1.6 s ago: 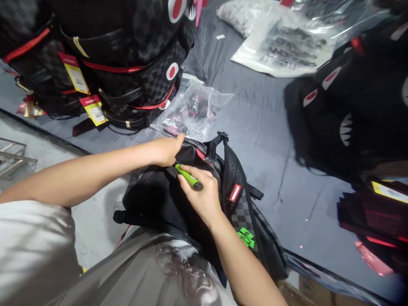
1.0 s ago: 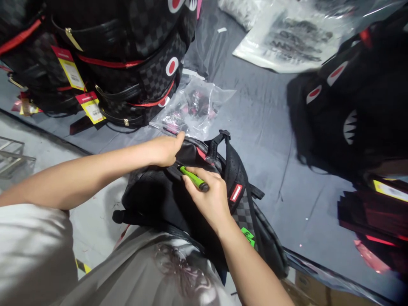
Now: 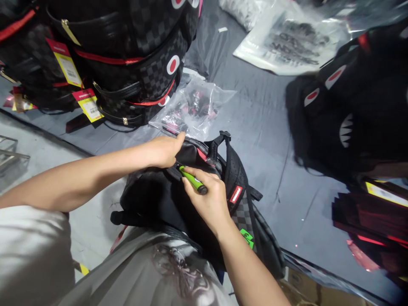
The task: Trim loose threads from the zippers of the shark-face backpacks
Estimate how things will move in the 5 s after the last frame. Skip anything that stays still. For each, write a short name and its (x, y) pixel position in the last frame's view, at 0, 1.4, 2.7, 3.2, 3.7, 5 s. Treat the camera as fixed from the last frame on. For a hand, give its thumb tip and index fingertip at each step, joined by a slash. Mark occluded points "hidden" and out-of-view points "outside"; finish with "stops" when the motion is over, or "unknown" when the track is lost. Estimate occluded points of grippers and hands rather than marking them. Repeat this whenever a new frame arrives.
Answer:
green thread-burning lighter: (193, 180) hidden hidden (252, 156) (293, 238) (168, 169)
black checkered shark-face backpack: (193, 214) (200, 196) (203, 204) (202, 207) (219, 243) (185, 216)
clear plastic bag of cards: (194, 106) (230, 110) (259, 124) stops
small black and pink card: hidden (208, 127) (225, 142) (241, 150) (223, 180) hidden
left hand: (173, 159)/(181, 135) (173, 159)/(180, 136) (173, 158)/(180, 134) (175, 158)/(181, 133) (214, 180)/(210, 177) (163, 175)/(160, 153)
right hand: (184, 177)/(180, 170) (241, 131)/(232, 126) (226, 145)/(233, 144) (252, 158)/(243, 149) (266, 205)/(263, 185) (170, 168)/(166, 163)

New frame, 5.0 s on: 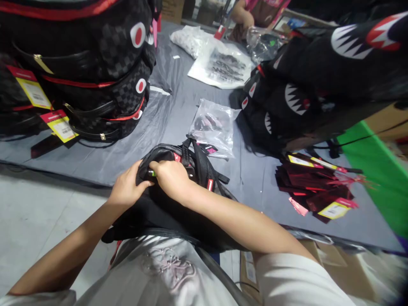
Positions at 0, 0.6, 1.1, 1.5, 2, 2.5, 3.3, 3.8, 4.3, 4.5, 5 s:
green thread-burning lighter: (153, 173) (226, 221) (220, 140) (197, 128) outside (301, 229) (236, 173) (257, 180) (235, 200) (229, 204) (231, 223)
black checkered shark-face backpack: (175, 208) (181, 198) (183, 197) (188, 195) (273, 248) (265, 170) (236, 100) stops
black checkered shark-face backpack: (80, 34) (80, 34) (80, 34) (80, 34) (80, 34) (80, 34) outside outside (175, 170) (170, 191) (177, 184)
clear plastic bag of cards: (214, 128) (214, 128) (212, 125) (170, 101) stops
left hand: (149, 180)/(144, 161) (148, 177)/(140, 165) (149, 178)/(143, 166) (150, 177)/(143, 169) (216, 198)/(202, 175) (269, 213)/(292, 206) (176, 49)/outside unknown
right hand: (154, 172)/(150, 168) (196, 182)/(192, 183) (215, 135)/(215, 131) (195, 135)/(190, 122) (360, 299)/(335, 258) unknown

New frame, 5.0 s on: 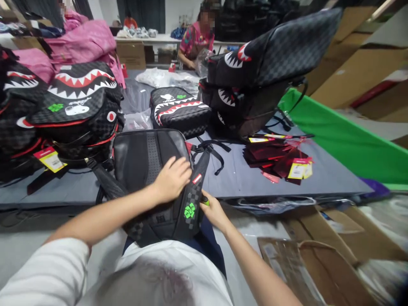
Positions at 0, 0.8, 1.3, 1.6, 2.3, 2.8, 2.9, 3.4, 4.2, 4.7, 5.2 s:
green thread-burning lighter: (206, 203) (200, 207) (207, 164) (207, 175) (201, 175) (202, 172) (202, 173) (203, 171) (199, 173) (210, 192) (174, 205)
black checkered shark-face backpack: (156, 183) (150, 182) (149, 177) (145, 177) (141, 173) (142, 173) (142, 173) (142, 173) (144, 176) (140, 172) (169, 209)
left hand: (186, 183)/(188, 175) (179, 147)/(169, 140) (179, 174)/(179, 165) (178, 174)/(177, 170) (180, 173)/(177, 175) (180, 173)/(177, 175) (180, 173)/(177, 175) (179, 173)/(178, 175) (180, 174)/(178, 172) (173, 176)/(162, 167) (152, 193)/(150, 189)
right hand: (198, 204)/(192, 192) (198, 209)/(188, 191) (198, 161)/(199, 157) (194, 169)/(196, 173) (187, 170)/(188, 174) (187, 169)/(188, 174) (188, 168)/(188, 174) (188, 168)/(189, 174) (189, 169)/(189, 173) (193, 179)/(199, 166) (161, 192)/(153, 189)

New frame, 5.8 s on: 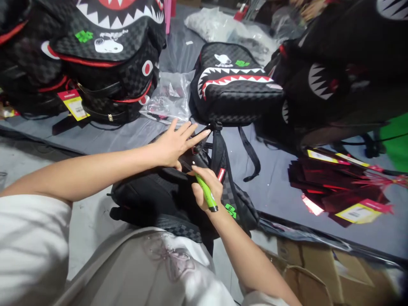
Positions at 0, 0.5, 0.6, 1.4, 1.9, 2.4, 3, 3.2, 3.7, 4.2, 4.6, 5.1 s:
green thread-burning lighter: (206, 191) (203, 177) (201, 175) (191, 171) (188, 171) (189, 172) (190, 172) (190, 171) (192, 173) (183, 180) (183, 178) (167, 175)
black checkered shark-face backpack: (182, 191) (181, 187) (180, 186) (179, 184) (178, 185) (177, 186) (177, 185) (178, 185) (177, 184) (185, 192) (188, 189) (185, 189)
left hand: (182, 168)/(207, 132) (181, 157)/(198, 135) (178, 156)/(195, 134) (179, 154)/(195, 134) (180, 153)/(194, 135) (179, 152)/(194, 135) (181, 152)/(193, 135) (180, 153)/(194, 135) (178, 154)/(195, 134) (157, 163)/(182, 128) (156, 153)/(182, 129) (145, 150)/(168, 125)
right hand: (192, 185)/(193, 168) (190, 177)/(187, 168) (190, 174)/(186, 166) (184, 170)/(181, 164) (182, 168)/(180, 164) (183, 168)/(182, 164) (183, 167)/(182, 164) (183, 167)/(181, 163) (184, 168)/(182, 165) (176, 175)/(174, 172) (176, 173)/(174, 169) (158, 172)/(157, 165)

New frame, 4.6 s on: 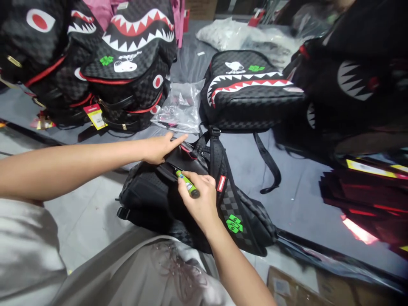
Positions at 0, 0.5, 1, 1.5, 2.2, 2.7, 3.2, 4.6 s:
green thread-burning lighter: (187, 184) (172, 181) (160, 176) (160, 173) (161, 170) (160, 171) (163, 169) hidden
black checkered shark-face backpack: (194, 197) (191, 197) (193, 196) (191, 195) (186, 194) (184, 191) (185, 192) (167, 171)
left hand: (163, 160)/(188, 136) (153, 156)/(175, 132) (149, 157)/(167, 134) (151, 156)/(170, 135) (151, 156)/(171, 135) (151, 157)/(171, 135) (152, 157)/(171, 136) (145, 150)/(169, 136)
right hand: (181, 180)/(179, 175) (164, 178)/(163, 171) (153, 176)/(154, 170) (155, 173)/(152, 165) (154, 171)/(152, 163) (156, 170)/(154, 162) (155, 170)/(153, 162) (176, 130)/(174, 131)

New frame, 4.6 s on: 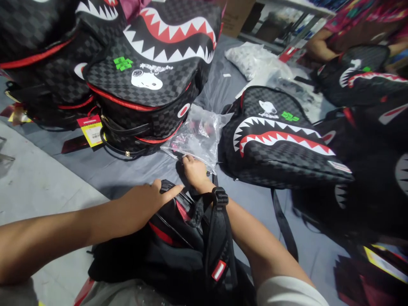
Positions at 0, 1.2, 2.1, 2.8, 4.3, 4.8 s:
green thread-burning lighter: hidden outside hidden outside hidden (244, 302)
black checkered shark-face backpack: (172, 251) (164, 305) (157, 266) (172, 284) (341, 116) (341, 116)
black checkered shark-face backpack: (153, 68) (153, 68) (153, 68) (153, 68) (145, 62) outside
small black and pink card: (181, 168) (179, 280) hidden hidden hidden hidden
left hand: (146, 201)/(181, 186) (135, 259)/(133, 216) (135, 236)/(133, 204) (139, 274)/(146, 234) (181, 106)/(168, 87) unknown
right hand: (186, 164)/(183, 162) (201, 303)/(188, 293) (159, 251)/(155, 240) outside unknown

